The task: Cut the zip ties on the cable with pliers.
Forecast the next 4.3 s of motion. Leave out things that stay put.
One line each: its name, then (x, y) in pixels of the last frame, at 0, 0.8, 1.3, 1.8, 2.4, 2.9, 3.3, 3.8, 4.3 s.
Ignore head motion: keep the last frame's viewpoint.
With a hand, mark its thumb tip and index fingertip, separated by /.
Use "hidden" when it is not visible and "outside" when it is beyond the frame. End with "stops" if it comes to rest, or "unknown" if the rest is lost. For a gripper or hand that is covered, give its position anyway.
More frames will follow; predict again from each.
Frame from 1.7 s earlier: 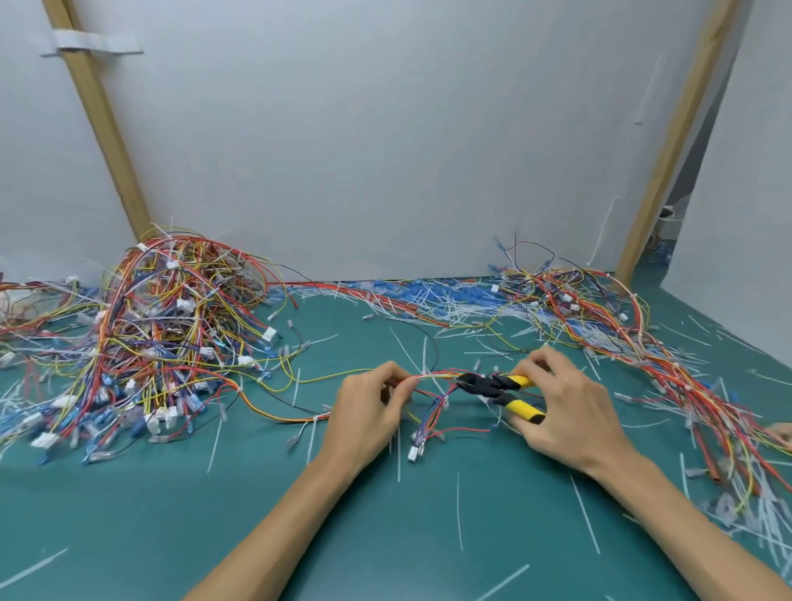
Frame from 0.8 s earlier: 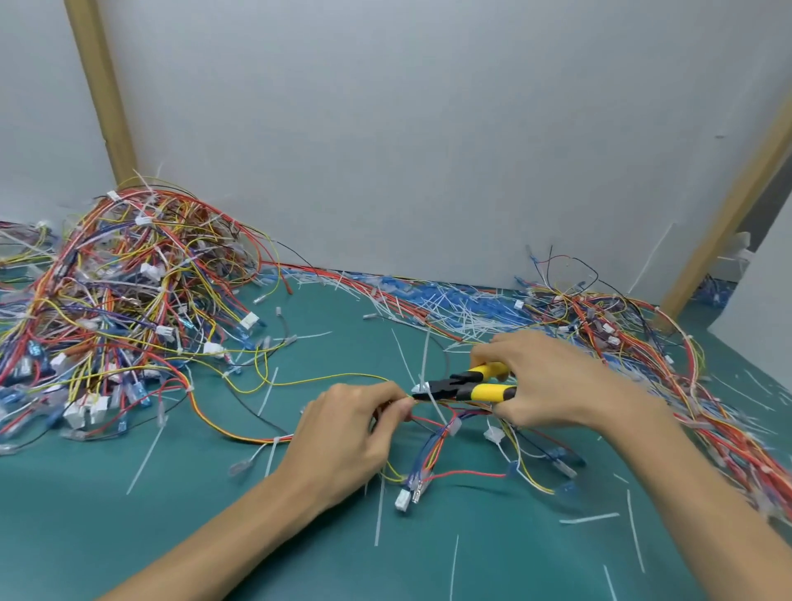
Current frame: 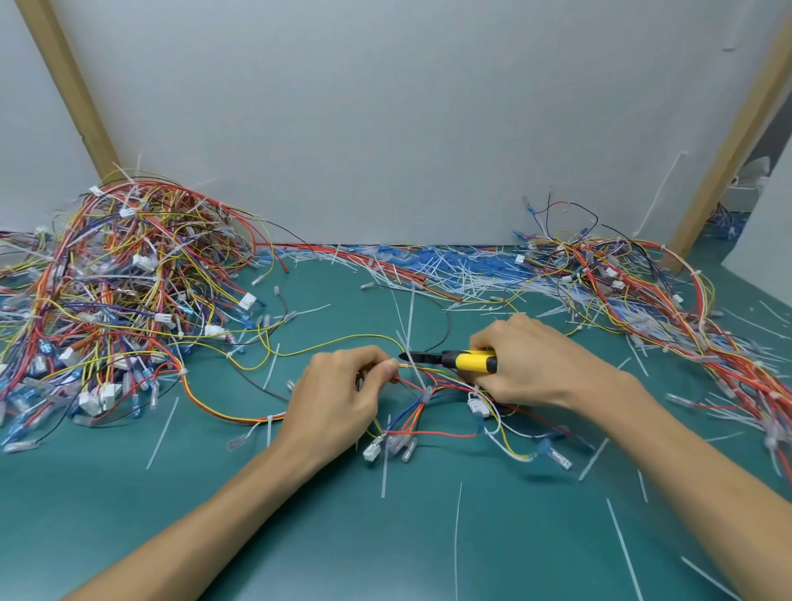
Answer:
yellow and black cutting pliers: (458, 359) (461, 365) (489, 350) (503, 349) (502, 354) (519, 345) (558, 329) (529, 355) (528, 352)
multicolored wire harness with zip ties: (403, 375) (402, 380) (406, 367) (427, 367) (422, 366) (433, 360) (433, 346) (418, 338) (408, 342)
left hand: (391, 358)/(392, 381) (395, 364)/(394, 385) (394, 356)/(392, 375) (420, 368)/(414, 374) (409, 366)/(414, 361) (463, 393)/(425, 386) (474, 418)/(462, 429) (429, 383)/(422, 367) (398, 357)/(417, 392)
right hand: (473, 369)/(499, 369) (475, 376)/(496, 378) (457, 388)/(470, 375) (466, 372)/(484, 374) (469, 370)/(486, 374) (478, 360)/(503, 369) (502, 348)/(523, 351) (470, 370)/(492, 376) (470, 372)/(492, 383)

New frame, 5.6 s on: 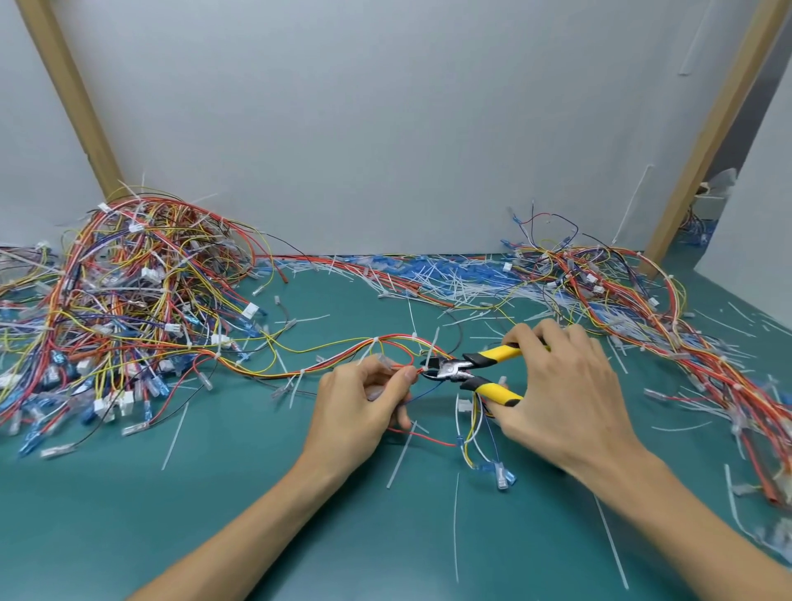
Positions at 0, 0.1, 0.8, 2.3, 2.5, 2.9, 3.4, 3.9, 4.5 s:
yellow and black cutting pliers: (479, 373) (481, 374) (478, 371) (497, 374) (526, 340) (508, 359) (524, 354) (511, 367) (514, 358)
multicolored wire harness with zip ties: (390, 342) (392, 343) (394, 343) (404, 348) (405, 352) (413, 360) (414, 371) (415, 381) (410, 375)
left hand: (410, 368)/(407, 388) (409, 369)/(408, 387) (409, 371)/(408, 392) (411, 366)/(413, 393) (426, 381)/(434, 394) (446, 400)/(458, 394) (403, 379)/(400, 360) (406, 366)/(405, 388) (395, 382)/(387, 386)
right hand: (493, 391)/(514, 356) (491, 392)/(515, 355) (489, 383)/(508, 359) (514, 399)/(533, 399) (498, 354)/(523, 376) (484, 389)/(496, 384) (492, 401)/(506, 384) (483, 408)/(498, 397) (486, 389)/(497, 386)

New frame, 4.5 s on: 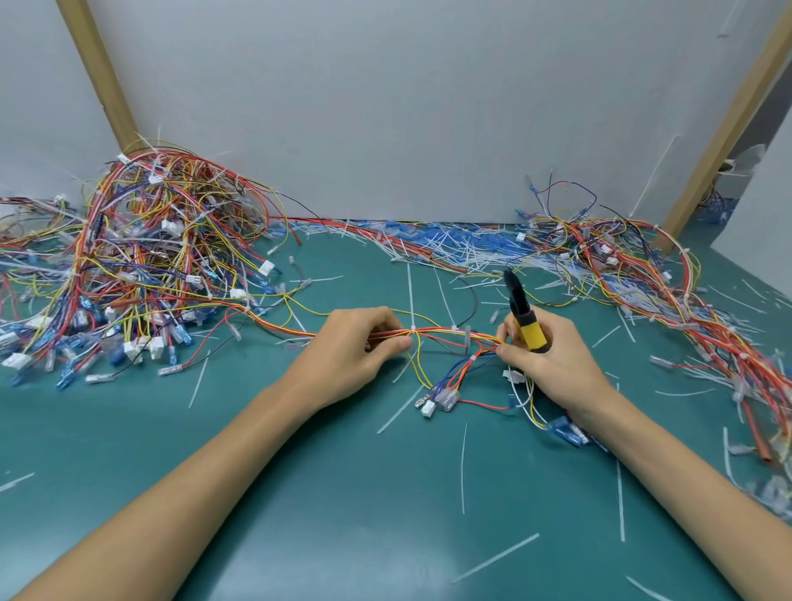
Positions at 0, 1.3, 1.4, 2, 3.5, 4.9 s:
yellow and black cutting pliers: (526, 318) (492, 332) (495, 333) (506, 338) (501, 346) (543, 310)
multicolored wire harness with zip ties: (423, 332) (431, 335) (433, 335) (443, 346) (441, 347) (447, 330)
left hand: (409, 339)/(401, 342) (417, 328)/(408, 340) (421, 329)/(409, 341) (437, 334)/(421, 345) (439, 345)/(425, 348) (387, 339)/(396, 341)
right hand: (496, 349)/(509, 344) (520, 353)/(518, 318) (523, 351)/(522, 323) (536, 360)/(533, 332) (534, 379)/(546, 359) (522, 323)/(543, 335)

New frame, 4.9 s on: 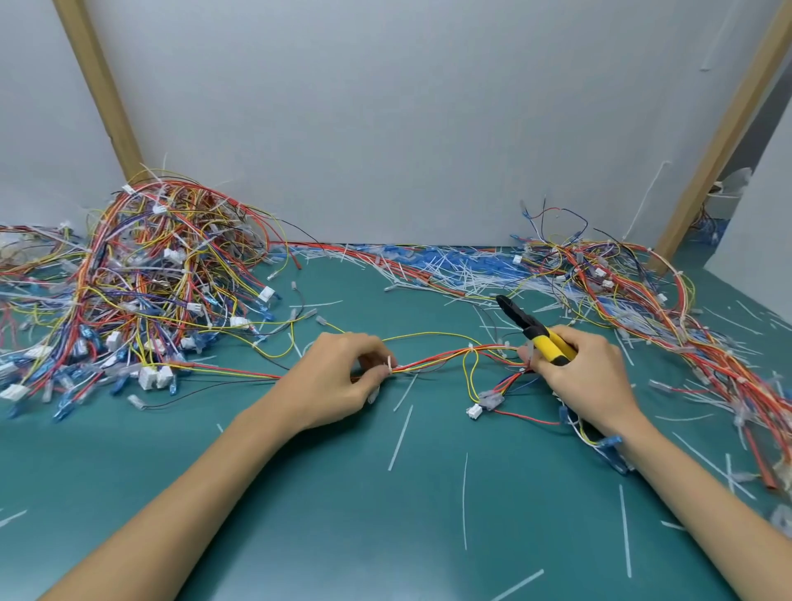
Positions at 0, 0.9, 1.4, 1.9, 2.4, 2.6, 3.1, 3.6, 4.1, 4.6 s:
yellow and black cutting pliers: (540, 335) (464, 406) (471, 404) (519, 378) (462, 361) (448, 356) (446, 370) (447, 370) (441, 371) (445, 376)
multicolored wire harness with zip ties: (445, 356) (443, 336) (444, 351) (443, 352) (408, 341) (405, 340) (437, 335) (442, 333) (443, 333) (448, 335)
left hand: (385, 366)/(395, 368) (391, 341)/(388, 355) (386, 331)/(382, 364) (385, 367)/(381, 365) (379, 350)/(367, 356) (379, 349)/(371, 363) (386, 353)/(378, 363) (387, 349)/(378, 367) (389, 356)/(381, 372) (393, 358)/(383, 374)
right hand: (520, 348)/(541, 360) (468, 426)/(462, 326) (466, 417)/(467, 340) (497, 398)/(509, 375) (462, 395)/(489, 364) (452, 377)/(482, 340) (443, 388)/(483, 367) (444, 393)/(486, 381) (446, 397)/(475, 383) (470, 413)/(488, 405)

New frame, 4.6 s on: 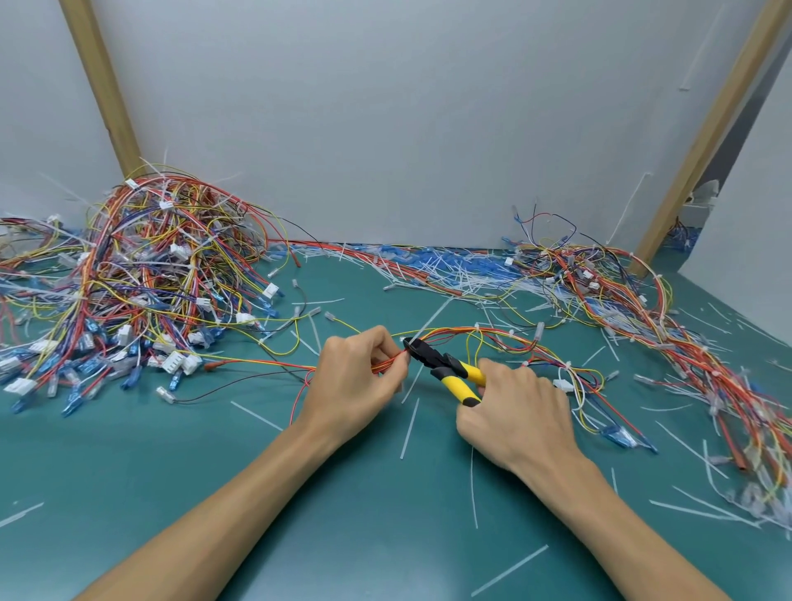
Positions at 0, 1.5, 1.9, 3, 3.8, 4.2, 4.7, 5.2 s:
yellow and black cutting pliers: (450, 371) (534, 339) (539, 337) (479, 348) (488, 356) (491, 353) (456, 376) (451, 378)
multicolored wire harness with zip ties: (455, 331) (490, 353) (483, 359) (509, 338) (512, 335) (462, 372) (473, 339) (482, 335)
left hand: (402, 353)/(393, 368) (446, 373)/(473, 335) (390, 347)/(395, 339) (384, 364)/(375, 378) (389, 354)/(377, 392) (385, 386)/(381, 370) (388, 361)/(388, 358) (395, 366)/(396, 330)
right hand: (475, 405)/(491, 397) (506, 374)/(478, 328) (510, 370)/(485, 328) (467, 377)/(463, 365) (472, 383)/(469, 373) (471, 379)/(467, 360) (459, 405)/(487, 373) (458, 410)/(469, 369)

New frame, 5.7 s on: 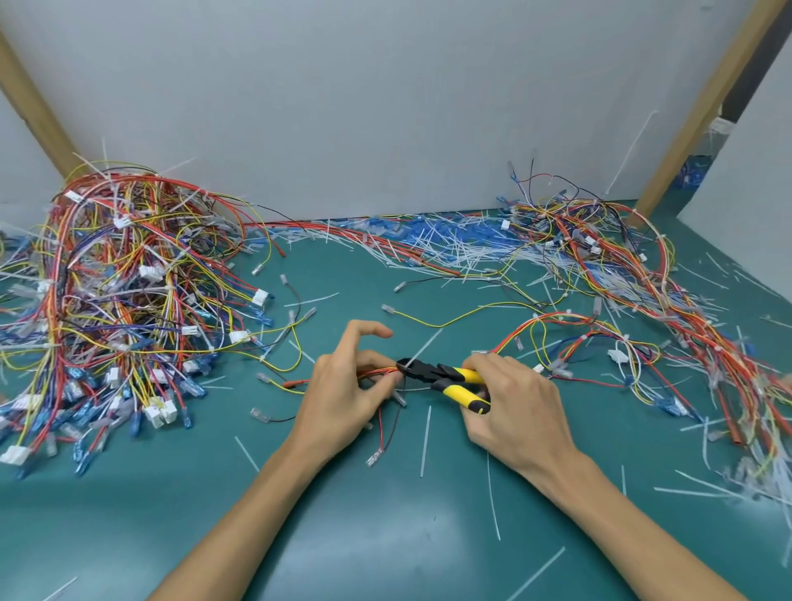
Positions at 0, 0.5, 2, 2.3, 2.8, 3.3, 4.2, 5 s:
yellow and black cutting pliers: (452, 380) (435, 361) (575, 285) (583, 289) (564, 285) (545, 290) (544, 295) (486, 325)
multicolored wire harness with zip ties: (505, 340) (501, 328) (420, 331) (433, 344) (479, 334) (476, 359) (414, 375) (406, 375)
left hand: (396, 373)/(389, 338) (383, 364)/(367, 340) (232, 325)/(263, 349) (322, 346)/(316, 361) (464, 309)/(447, 352) (491, 305)/(488, 306) (421, 318)/(432, 335) (407, 315)/(419, 332)
right hand: (465, 400)/(471, 385) (463, 377)/(461, 366) (547, 289)/(552, 291) (557, 290)/(556, 292) (539, 291)/(542, 299) (524, 292)/(520, 304) (519, 312)/(515, 303) (498, 357)/(486, 311)

